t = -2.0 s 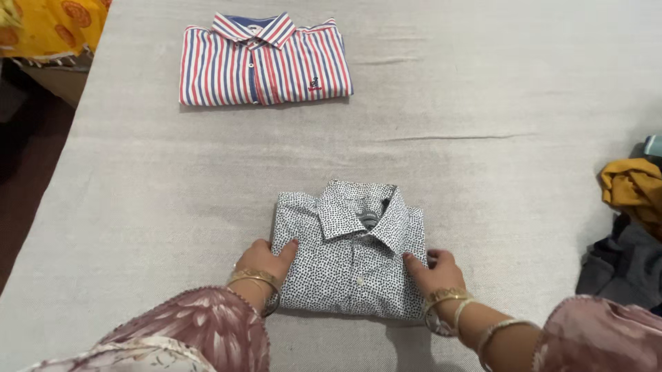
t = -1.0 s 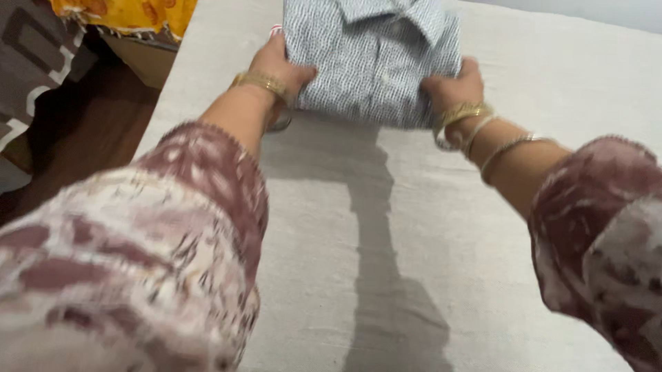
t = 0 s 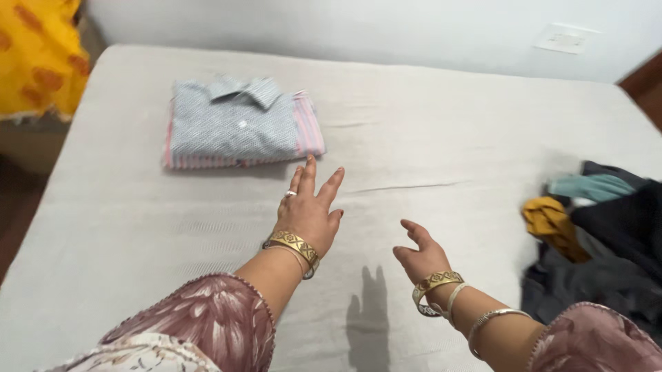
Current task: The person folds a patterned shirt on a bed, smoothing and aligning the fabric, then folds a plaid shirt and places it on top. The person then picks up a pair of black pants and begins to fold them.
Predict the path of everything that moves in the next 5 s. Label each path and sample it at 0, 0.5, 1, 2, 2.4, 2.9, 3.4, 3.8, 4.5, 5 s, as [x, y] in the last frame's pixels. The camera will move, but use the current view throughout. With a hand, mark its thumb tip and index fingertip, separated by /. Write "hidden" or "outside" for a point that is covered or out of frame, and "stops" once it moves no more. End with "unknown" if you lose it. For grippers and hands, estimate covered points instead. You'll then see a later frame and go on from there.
left hand: [340, 216]/[342, 171] [581, 251]/[585, 199] outside outside outside outside outside unknown
right hand: [397, 249]/[405, 221] outside outside outside outside outside unknown

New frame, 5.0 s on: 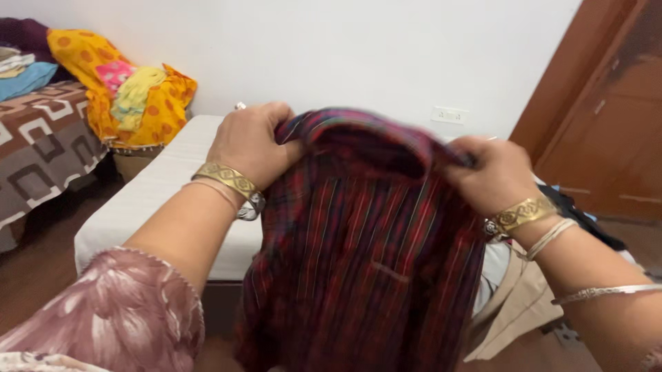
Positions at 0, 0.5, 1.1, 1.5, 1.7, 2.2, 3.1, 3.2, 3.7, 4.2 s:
red plaid shirt: [362, 248] [328, 242] [343, 180] [407, 88] [386, 119] [306, 160] [275, 193] [275, 193] [275, 193] [281, 191]
left hand: [297, 157]/[285, 150] [228, 146]/[226, 140] [314, 83]/[322, 101] [359, 0]/[363, 13] [337, 62]/[337, 66] [270, 100]/[275, 101] [267, 176]/[268, 179] [281, 178]/[281, 181] [306, 190]/[306, 193] [296, 203]/[297, 202]
right hand: [443, 177]/[446, 165] [440, 176]/[437, 181] [418, 78]/[389, 78] [462, 46]/[470, 43] [423, 76]/[420, 86] [291, 136]/[287, 141] [314, 198]/[314, 204] [328, 207]/[328, 214] [345, 240]/[347, 240] [333, 231]/[333, 227]

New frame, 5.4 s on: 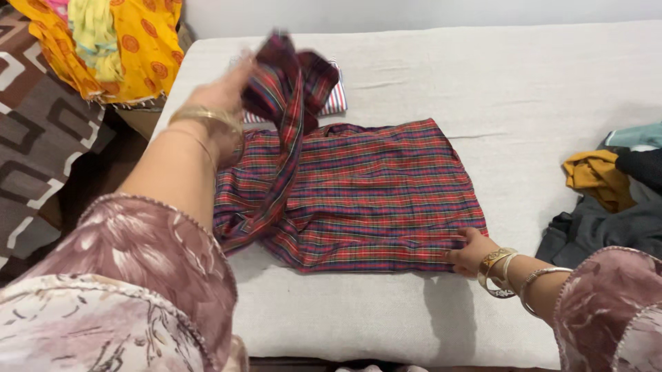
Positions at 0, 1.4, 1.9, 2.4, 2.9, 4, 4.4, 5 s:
red plaid shirt: [341, 196] [323, 198] [328, 211] [327, 207] [338, 221] [339, 236] [339, 236] [351, 226]
left hand: [249, 62]/[253, 88] [238, 229]/[240, 228] [227, 330]/[215, 291] [234, 313]/[243, 305] [199, 355]/[212, 345] [243, 258]/[240, 252] [286, 208]/[275, 192] [279, 142]/[279, 126]
right hand: [444, 258]/[460, 233] [513, 265]/[509, 262] [550, 293]/[531, 286] [563, 319]/[550, 306] [540, 340]/[539, 331] [447, 273]/[453, 256] [400, 205]/[405, 200] [408, 143]/[408, 134]

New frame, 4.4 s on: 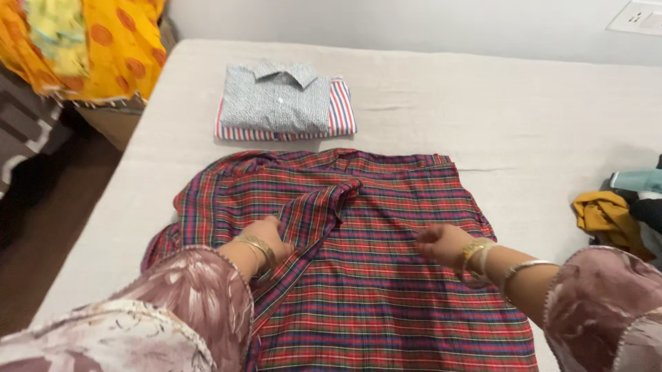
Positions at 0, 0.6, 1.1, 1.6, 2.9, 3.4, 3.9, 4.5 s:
red plaid shirt: [341, 263] [350, 259] [342, 268] [342, 281] [340, 271] [336, 275] [334, 269] [334, 264]
left hand: [292, 248]/[278, 226] [282, 166]/[283, 148] [302, 202]/[304, 200] [281, 166]/[276, 134] [317, 194]/[314, 189] [326, 194]/[313, 173] [330, 201]/[324, 173] [354, 239]/[365, 211]
right hand: [420, 251]/[421, 242] [421, 178]/[419, 167] [403, 186]/[420, 192] [405, 173]/[408, 173] [476, 208]/[477, 220] [448, 204]/[455, 210] [443, 180]/[442, 184] [430, 246]/[423, 220]

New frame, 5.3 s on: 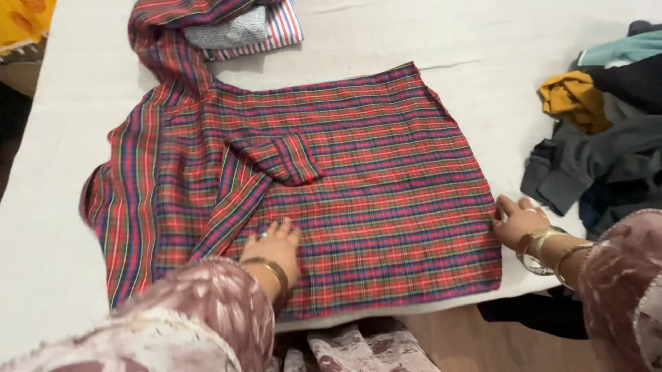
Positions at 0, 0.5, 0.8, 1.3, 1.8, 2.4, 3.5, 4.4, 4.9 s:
red plaid shirt: [295, 191] [295, 191] [295, 198] [303, 195] [292, 212] [269, 216] [268, 259] [272, 227] [278, 225]
left hand: [291, 270]/[299, 226] [276, 320]/[278, 293] [214, 312]/[178, 307] [201, 317]/[179, 314] [185, 281]/[170, 273] [208, 294]/[199, 264] [182, 173]/[196, 171] [176, 251]/[191, 237] [194, 278]/[177, 277]
right hand: [488, 218]/[493, 185] [472, 285]/[459, 246] [502, 266]/[534, 254] [521, 264]/[537, 264] [387, 242]/[386, 222] [310, 174]/[315, 178] [289, 163]/[291, 139] [419, 29]/[427, 38] [416, 52]/[424, 55]

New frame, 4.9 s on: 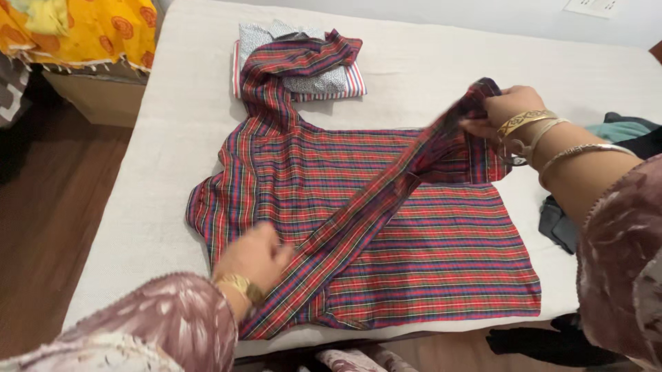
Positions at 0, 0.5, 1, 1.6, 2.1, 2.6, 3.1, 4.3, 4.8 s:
red plaid shirt: [357, 222] [357, 218] [338, 210] [359, 203] [356, 183] [343, 186] [337, 183] [348, 186] [348, 186]
left hand: [292, 258]/[272, 257] [276, 270]/[279, 268] [267, 232]/[258, 242] [233, 201]/[234, 197] [248, 151]/[227, 144] [337, 213]/[329, 208] [371, 215]/[362, 197] [373, 253]/[364, 225] [294, 261]/[299, 227]
right hand: [479, 104]/[481, 107] [411, 259]/[409, 255] [461, 299]/[459, 268] [495, 283]/[491, 273] [485, 208]/[487, 200] [504, 206]/[510, 208] [495, 206]/[508, 197] [473, 220]/[482, 198] [376, 257]/[359, 228]

